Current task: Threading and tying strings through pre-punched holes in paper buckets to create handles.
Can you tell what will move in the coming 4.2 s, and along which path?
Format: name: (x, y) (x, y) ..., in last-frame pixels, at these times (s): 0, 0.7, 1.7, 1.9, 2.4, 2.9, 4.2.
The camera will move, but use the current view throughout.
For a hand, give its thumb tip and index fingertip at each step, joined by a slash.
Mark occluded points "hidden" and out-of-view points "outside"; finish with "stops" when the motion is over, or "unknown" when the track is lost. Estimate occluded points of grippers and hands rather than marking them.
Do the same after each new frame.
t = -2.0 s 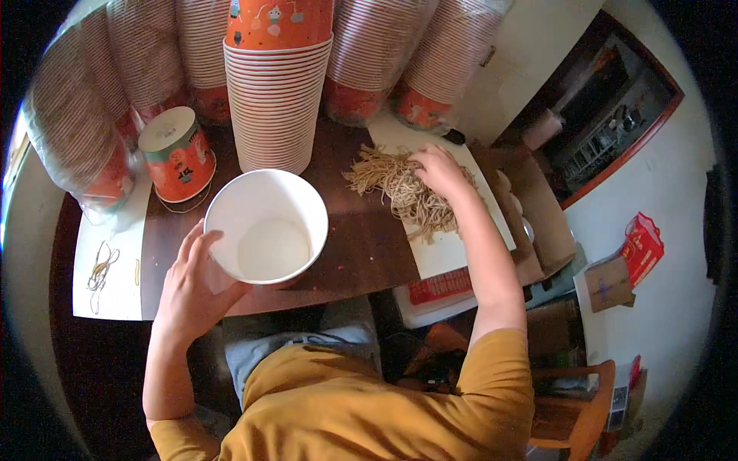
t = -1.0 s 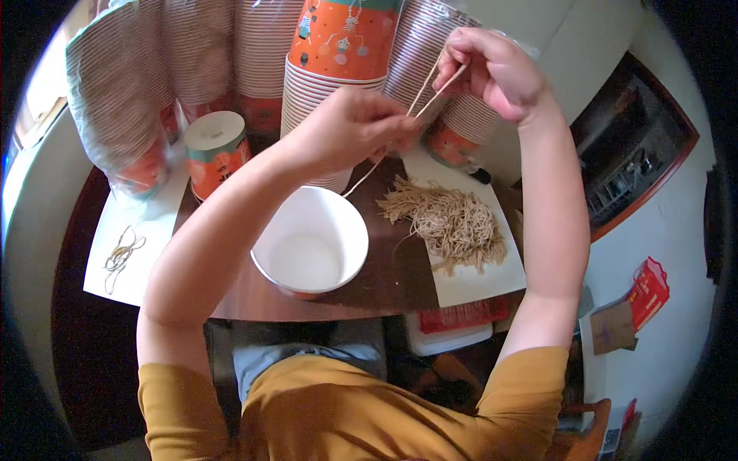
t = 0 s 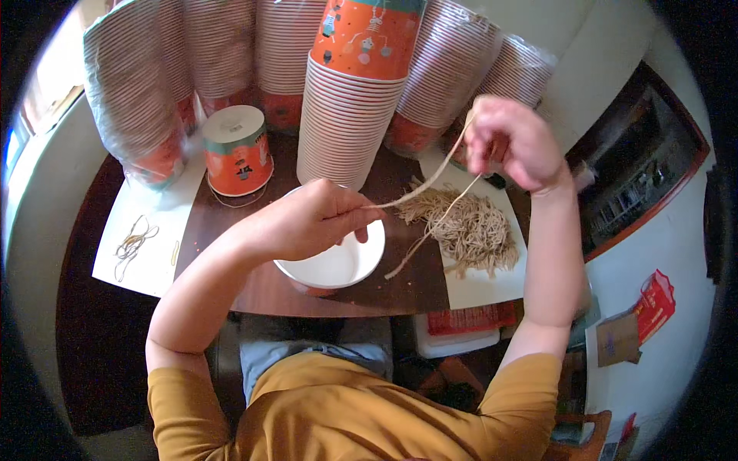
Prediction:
orange paper bucket with white interior: (331, 256) (331, 256) (328, 231) (321, 246) (323, 242) (340, 242) (345, 235)
piece of tan twine: (452, 156) (332, 211) (375, 221) (369, 237) (333, 225) (297, 243) hidden
left hand: (373, 220)/(375, 221) (303, 230)/(295, 232) (268, 245)/(275, 234) (272, 241)/(269, 234) (286, 263)/(271, 232) (294, 266)/(277, 232) (298, 264)/(285, 235)
right hand: (474, 115)/(477, 135) (334, 218)/(336, 208) (373, 220)/(376, 220) (370, 231)/(374, 229) (339, 225)/(339, 219) (309, 241)/(313, 241) (298, 243)/(298, 242)

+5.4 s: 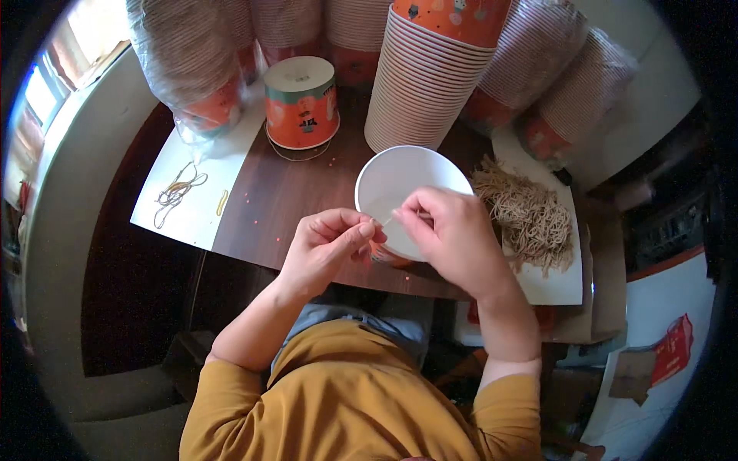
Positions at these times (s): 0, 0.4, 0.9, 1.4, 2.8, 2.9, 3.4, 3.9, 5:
orange paper bucket with white interior: (411, 202) (407, 215) (406, 219) (422, 213) (349, 168) (342, 168) (373, 173) (347, 165) (370, 165)
piece of tan twine: (390, 219) (347, 289) (365, 264) (368, 266) (341, 242) (340, 242) (346, 226) (344, 244) (353, 244)
left hand: (366, 229)/(377, 227) (358, 257)/(369, 246) (352, 264)/(359, 253) (370, 251)/(371, 248) (336, 239)/(332, 234) (333, 241)/(333, 232) (341, 242)/(342, 229) (334, 238)/(333, 232) (356, 230)/(345, 204)
right hand: (400, 215)/(412, 218) (357, 319)/(358, 301) (378, 269)/(375, 253) (393, 262)/(392, 249) (357, 231)/(341, 225) (356, 232)/(342, 226) (358, 229)/(344, 221) (365, 223)/(353, 222) (374, 224)/(360, 215)

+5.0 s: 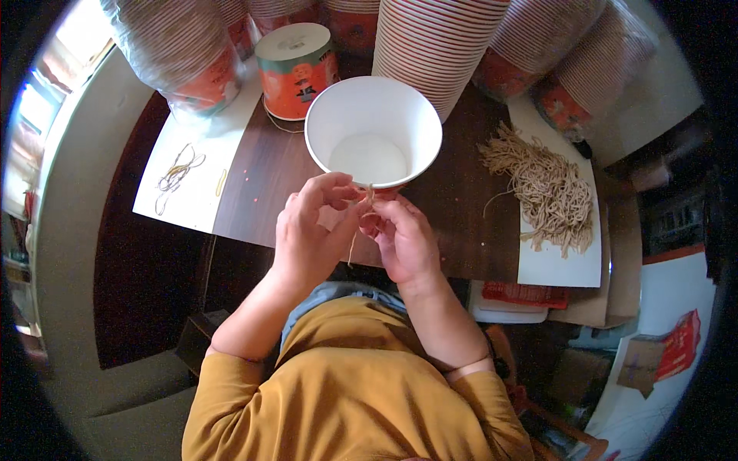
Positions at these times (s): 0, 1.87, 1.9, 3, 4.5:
piece of tan twine: (357, 221) (366, 204) (367, 204) (357, 208) (389, 191)
left hand: (360, 207)/(347, 178) (364, 212)/(366, 208) (365, 211)/(366, 208) (341, 200)/(346, 204) (376, 200)/(379, 194)
right hand: (380, 199)/(366, 188) (383, 203)/(367, 200) (380, 202)/(365, 198) (377, 205)/(359, 202) (407, 198)/(409, 198)

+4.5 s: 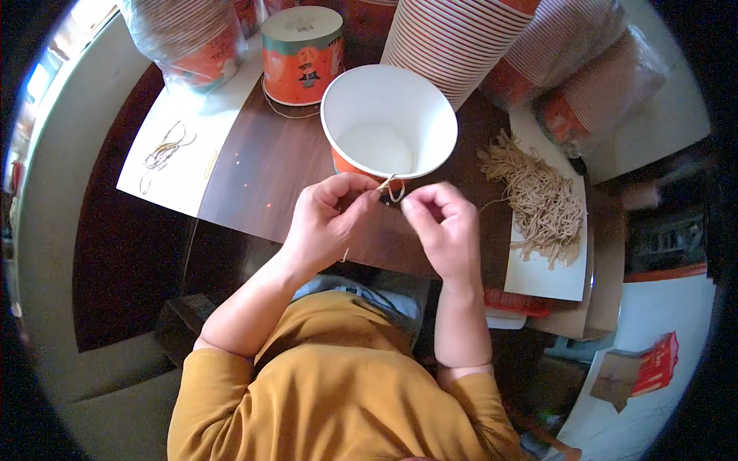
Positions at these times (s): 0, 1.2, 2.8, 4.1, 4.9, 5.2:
orange paper bucket with white interior: (387, 127) (377, 118) (369, 132) (348, 147) (408, 189) (398, 203)
piece of tan twine: (389, 189) (376, 187) (355, 196) (372, 246) (377, 216) (428, 199)
left hand: (374, 197)/(377, 192) (361, 197)/(362, 183) (342, 221)/(337, 220) (367, 296)/(371, 286) (322, 244)/(319, 243) (397, 162)/(390, 189)
right hand: (407, 198)/(409, 198) (388, 183)/(393, 177) (359, 220)/(348, 202) (380, 253)/(373, 215) (476, 200)/(493, 121) (414, 169)/(394, 160)

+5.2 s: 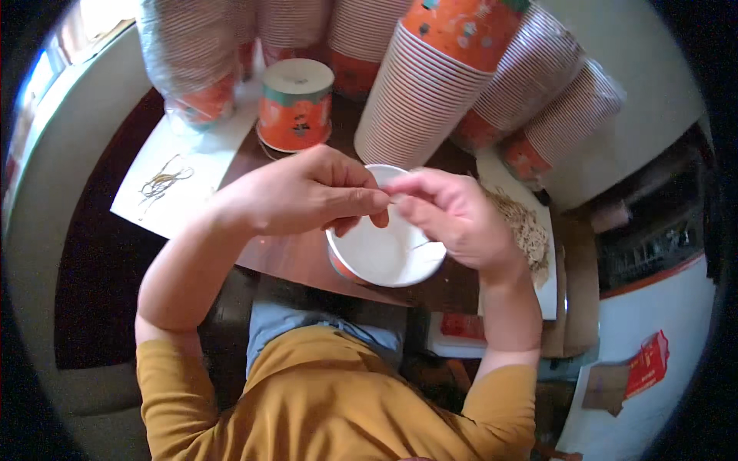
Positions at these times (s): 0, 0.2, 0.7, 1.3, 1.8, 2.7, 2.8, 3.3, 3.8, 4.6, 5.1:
orange paper bucket with white interior: (386, 234) (386, 234) (386, 234) (384, 231) (370, 241) (363, 248) (365, 248) (387, 246) stops
piece of tan twine: (406, 230) (387, 209) (388, 235) (422, 229) (408, 217) (409, 254) (408, 251) (360, 237) (350, 235) (437, 240) (427, 237)
left hand: (382, 202)/(376, 224) (357, 206)/(361, 235) (362, 191)/(354, 210) (328, 231)/(326, 198) (308, 214)/(306, 206) (306, 215)/(305, 202) (311, 220)/(310, 206) (316, 238)/(325, 225) (313, 248)/(318, 231) (318, 249)/(320, 232) (304, 262)/(302, 264)
right hand: (395, 207)/(378, 201) (406, 201)/(399, 210) (367, 197)/(356, 185) (413, 201)/(416, 197) (415, 210)/(419, 213) (412, 229)/(418, 230) (415, 220)/(420, 222) (377, 231)/(379, 234) (357, 232)/(360, 238) (347, 239)/(348, 240) (341, 302)/(362, 271)

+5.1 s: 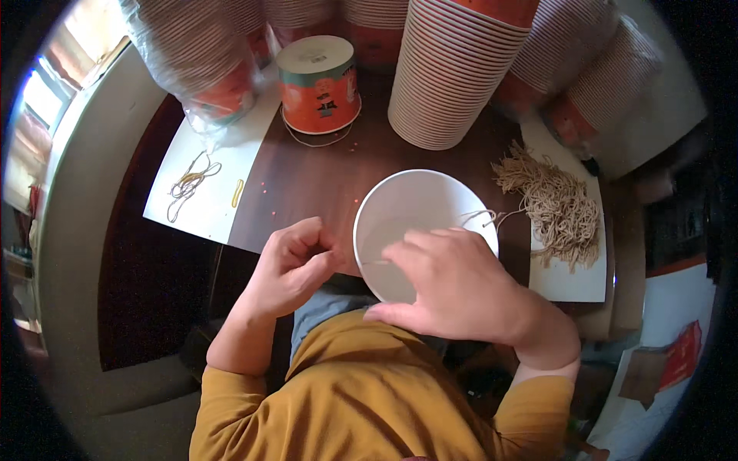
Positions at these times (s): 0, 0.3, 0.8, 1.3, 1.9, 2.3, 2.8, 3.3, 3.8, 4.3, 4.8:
orange paper bucket with white interior: (423, 230) (422, 187) (422, 205) (417, 198) (407, 194) (350, 166) (334, 164) (331, 165) (323, 166) (325, 160) (330, 159)
piece of tan twine: (470, 219) (460, 172) (400, 241) (369, 221) (358, 243) (344, 216) (331, 191) (329, 191) (319, 198) (316, 195) (317, 188)
left hand: (336, 254)/(334, 257) (353, 253)/(353, 254) (390, 247)/(395, 239) (371, 247)/(374, 240) (345, 255)/(342, 253) (339, 238)/(337, 233) (334, 244)/(332, 235) (337, 243)/(338, 234) (323, 240)/(324, 234) (328, 241)/(323, 238) (326, 244)/(318, 238)
right hand: (376, 298)/(399, 261) (414, 256)/(427, 240) (383, 225)/(382, 213) (394, 247)/(391, 234) (378, 268)/(378, 257) (359, 241)/(347, 226) (356, 228)/(340, 225) (358, 225)/(344, 223) (368, 214)/(352, 216) (369, 210)/(365, 210) (337, 244)/(332, 227)

